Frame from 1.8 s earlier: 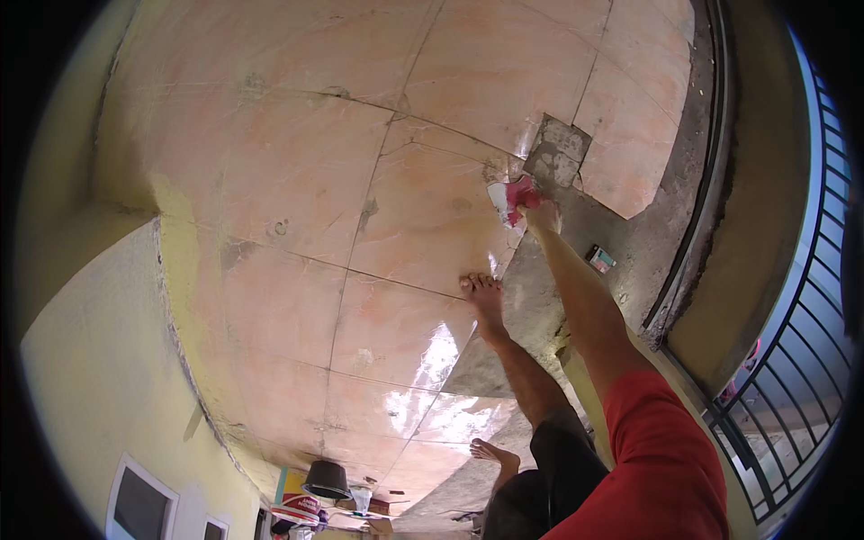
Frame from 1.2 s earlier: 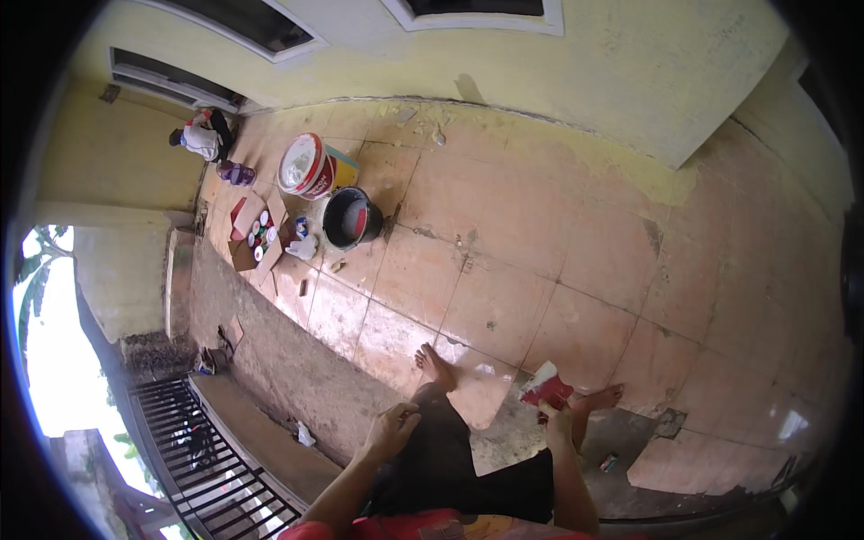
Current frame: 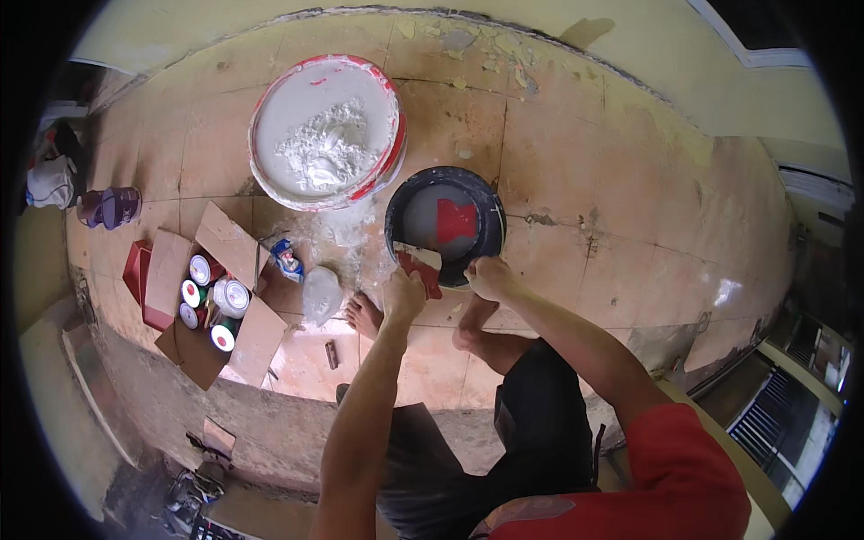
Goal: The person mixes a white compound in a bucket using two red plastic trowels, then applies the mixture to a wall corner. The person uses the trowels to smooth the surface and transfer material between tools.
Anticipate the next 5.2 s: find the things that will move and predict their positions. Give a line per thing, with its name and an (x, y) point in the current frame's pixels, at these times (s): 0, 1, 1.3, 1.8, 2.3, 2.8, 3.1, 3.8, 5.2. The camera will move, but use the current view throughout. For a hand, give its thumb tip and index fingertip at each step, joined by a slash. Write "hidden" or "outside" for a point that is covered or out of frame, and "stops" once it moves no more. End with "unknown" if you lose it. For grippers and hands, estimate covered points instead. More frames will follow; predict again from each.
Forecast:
dark red plastic trowel: (420, 267) (434, 224) (422, 218) (434, 222) (437, 219) (440, 216) (442, 215) hidden (396, 217)
bright red plastic trowel: (456, 220) (456, 220) (456, 220) (459, 226) (462, 230) (465, 235) (466, 232) (460, 209) (475, 191)
small metal scraper with wooden handle: (471, 273) (452, 214) (440, 235) (447, 214) (438, 240) stops
left hand: (416, 270)/(406, 277) (433, 233)/(428, 226) (418, 224)/(417, 218) (428, 231)/(433, 227) (444, 221)/(438, 207) (436, 194)/(418, 192) (443, 199)/(427, 196) (428, 232)/(425, 211) (381, 223)/(376, 214)
right hand: (461, 271)/(469, 265) (454, 224)/(455, 211) (443, 249)/(442, 236) (450, 219)/(452, 218) (462, 225)/(453, 205) (467, 218)/(467, 185) (473, 220)/(471, 192) (468, 219)/(465, 182) (486, 182)/(482, 174)

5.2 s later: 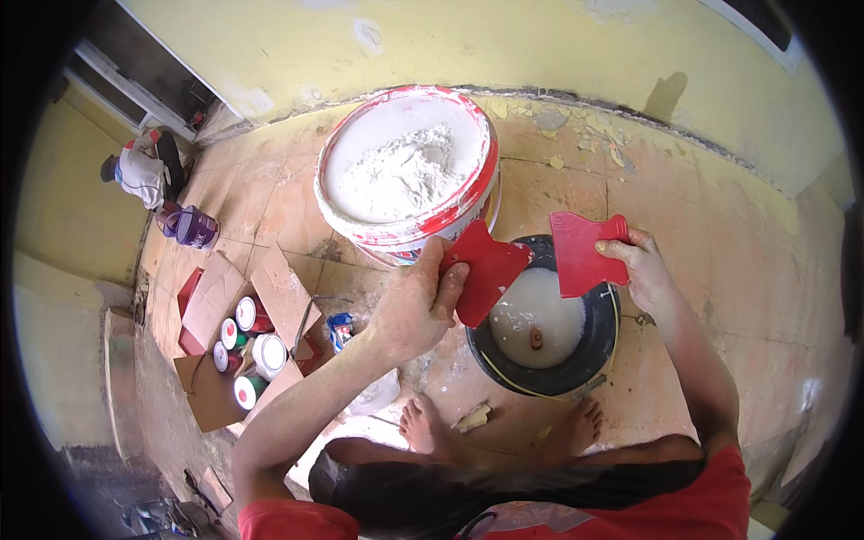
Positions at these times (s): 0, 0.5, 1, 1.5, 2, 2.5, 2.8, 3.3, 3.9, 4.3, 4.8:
dark red plastic trowel: (483, 267) (294, 121) (317, 124) (327, 124) (329, 130) (336, 138) (336, 143) (319, 144) (324, 150) (329, 155) (336, 151)
bright red plastic trowel: (587, 251) (430, 202) (396, 160) (419, 133) (418, 140) (430, 94) (468, 98) (481, 87) (395, 86) (372, 116) (419, 135)
left hand: (461, 270)/(457, 263) (276, 125)/(273, 117) (302, 129)/(298, 123) (310, 129)/(307, 123) (314, 134)/(310, 126) (320, 139)/(317, 129) (321, 145)/(318, 135) (304, 146)/(303, 139) (305, 150)/(305, 147) (313, 152)/(312, 150) (321, 149)/(316, 144)
right hand: (600, 240)/(595, 234) (472, 200)/(440, 198) (411, 160)/(402, 150) (423, 139)/(427, 126) (427, 141)/(421, 127) (439, 102)/(445, 85) (456, 89)/(469, 85) (470, 78)/(483, 76) (383, 93)/(384, 84) (373, 123)/(369, 119) (440, 127)/(413, 128)

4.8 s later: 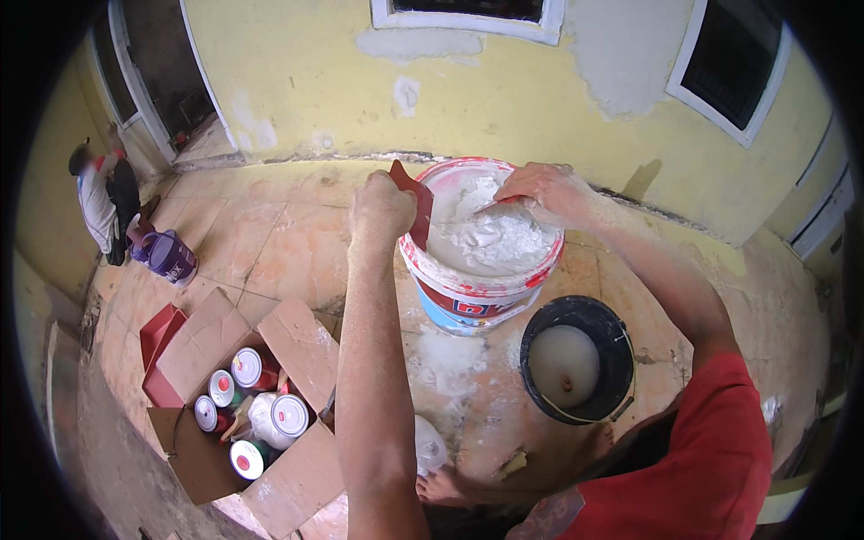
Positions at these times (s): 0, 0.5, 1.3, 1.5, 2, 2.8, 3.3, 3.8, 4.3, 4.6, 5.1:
bright red plastic trowel: (502, 202) (487, 203) (494, 213) (501, 194) (556, 195) (505, 170) (482, 184) (536, 191) (511, 192) (490, 182) (508, 216)
left hand: (404, 195)/(388, 189) (403, 190)/(392, 185) (398, 192)/(385, 185) (415, 187)/(401, 177) (409, 191)/(396, 183) (412, 199)/(399, 191) (409, 202)/(400, 190) (413, 200)/(399, 191) (415, 200)/(402, 192) (425, 196)/(409, 187) (401, 202)/(390, 192)
right hand: (526, 199)/(501, 195) (512, 208)/(494, 198) (510, 210)/(497, 203) (513, 200)/(505, 189) (552, 181)/(559, 183) (495, 167)/(499, 161) (496, 195)/(487, 176) (532, 183)/(537, 183) (496, 187)/(503, 181) (487, 184)/(485, 165) (528, 209)/(499, 210)

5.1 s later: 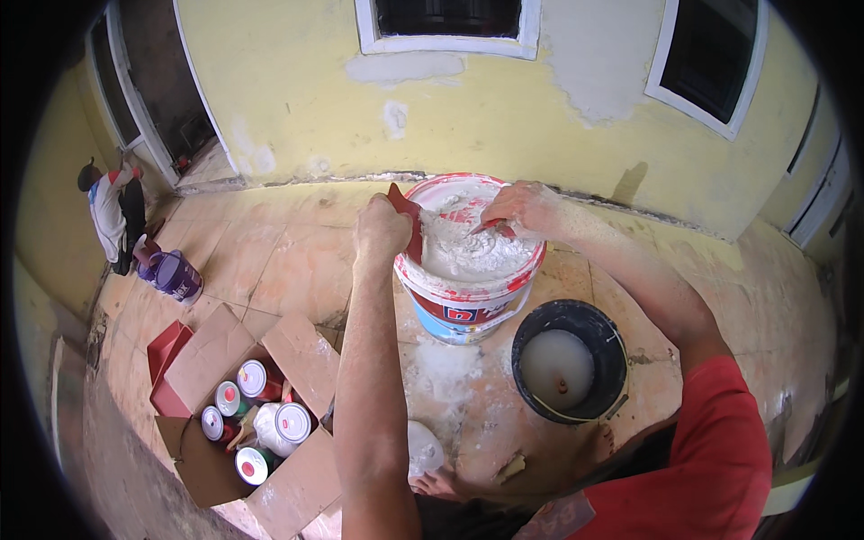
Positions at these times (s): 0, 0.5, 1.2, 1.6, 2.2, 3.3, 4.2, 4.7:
dark red plastic trowel: (408, 220) (395, 217) (407, 204) (445, 221) (451, 222) (431, 207) (417, 206) (399, 203)
bright red plastic trowel: (493, 225) (490, 232) (504, 225) (504, 225) (497, 231) (501, 258) (535, 256) (446, 205)
left hand: (395, 217)/(384, 209) (385, 210)/(375, 203) (398, 191)/(384, 182) (437, 205)/(425, 200) (436, 207)/(423, 200) (416, 196)/(405, 191) (402, 194)/(391, 195) (384, 191)/(372, 192)
right hand: (513, 218)/(486, 220) (526, 226)/(494, 220) (552, 359)/(542, 363) (585, 277)/(570, 287) (518, 235)/(491, 220) (529, 255)/(505, 252) (556, 252)/(528, 255) (459, 210)/(458, 203)

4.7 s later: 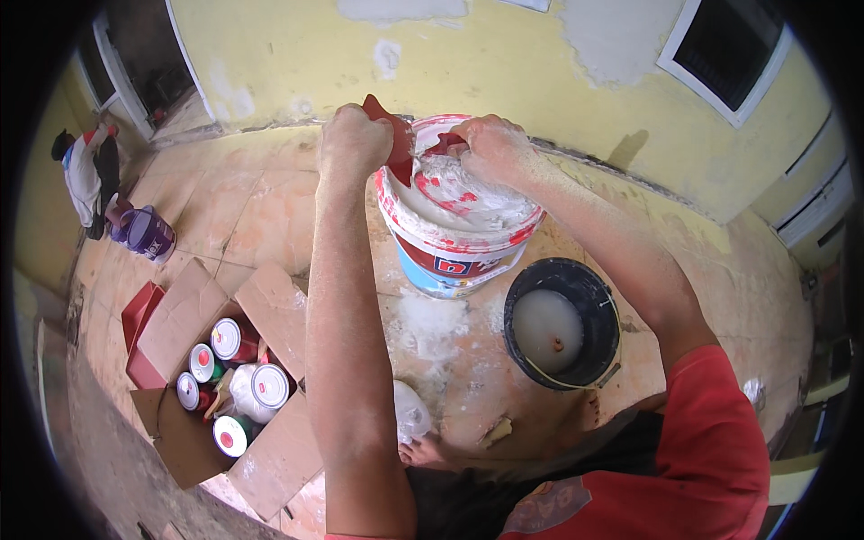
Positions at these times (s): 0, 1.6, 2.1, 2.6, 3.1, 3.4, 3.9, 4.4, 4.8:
dark red plastic trowel: (393, 139) (395, 160) (396, 155) (384, 160) (384, 168) (397, 170) (435, 160) (420, 165) (414, 167)
bright red plastic trowel: (447, 144) (468, 172) (471, 147) (480, 107) (414, 121) (417, 136) (494, 133) (489, 118) (469, 136)
left hand: (377, 124)/(363, 127) (387, 140)/(372, 143) (383, 141)/(369, 137) (369, 145)/(357, 146) (370, 152)/(359, 161) (386, 153)/(370, 154) (425, 148)/(405, 143) (408, 148)/(390, 147) (397, 151)/(379, 149)
right hand: (461, 151)/(459, 144) (481, 167)/(476, 159) (484, 154)/(483, 143) (473, 105)/(482, 98) (415, 129)/(414, 125) (426, 148)/(421, 146) (502, 145)/(496, 138) (479, 123)/(486, 117) (475, 148)/(467, 141)

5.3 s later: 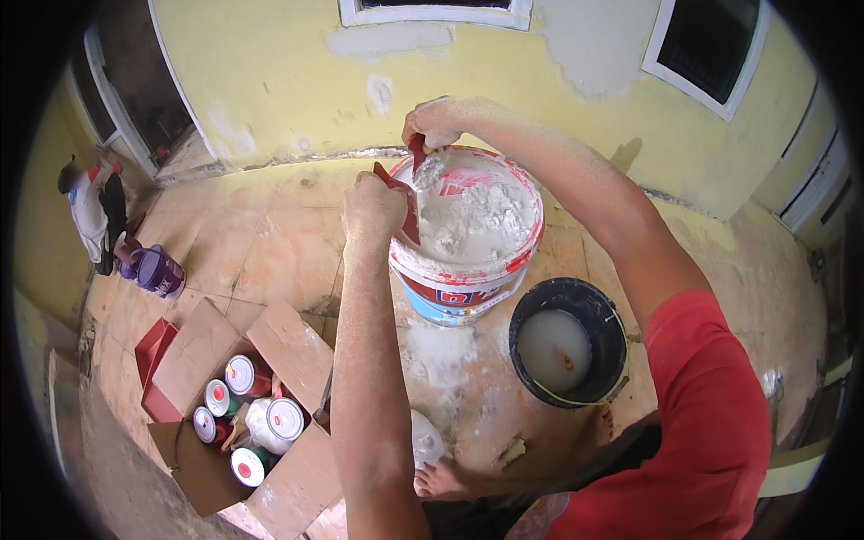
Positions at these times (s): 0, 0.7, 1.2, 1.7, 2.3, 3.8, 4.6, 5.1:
dark red plastic trowel: (404, 202) (409, 205) (422, 219) (406, 197) (395, 192) (391, 190) (455, 184) (458, 181)
bright red plastic trowel: (420, 154) (506, 155) (529, 194) (449, 152) (460, 199) (477, 164) (512, 191) (521, 204)
left hand: (393, 190)/(373, 187) (398, 191)/(384, 190) (413, 200)/(401, 183) (403, 188)/(383, 182) (379, 185)/(364, 188) (383, 180)/(369, 183) (446, 184)/(462, 175) (440, 184)/(455, 172)
right hand: (433, 150)/(418, 148) (508, 159)/(508, 149) (519, 192)/(518, 191) (466, 167)/(455, 152) (485, 191)/(460, 194) (489, 174)/(480, 164) (513, 202)/(502, 173) (525, 219)/(511, 193)

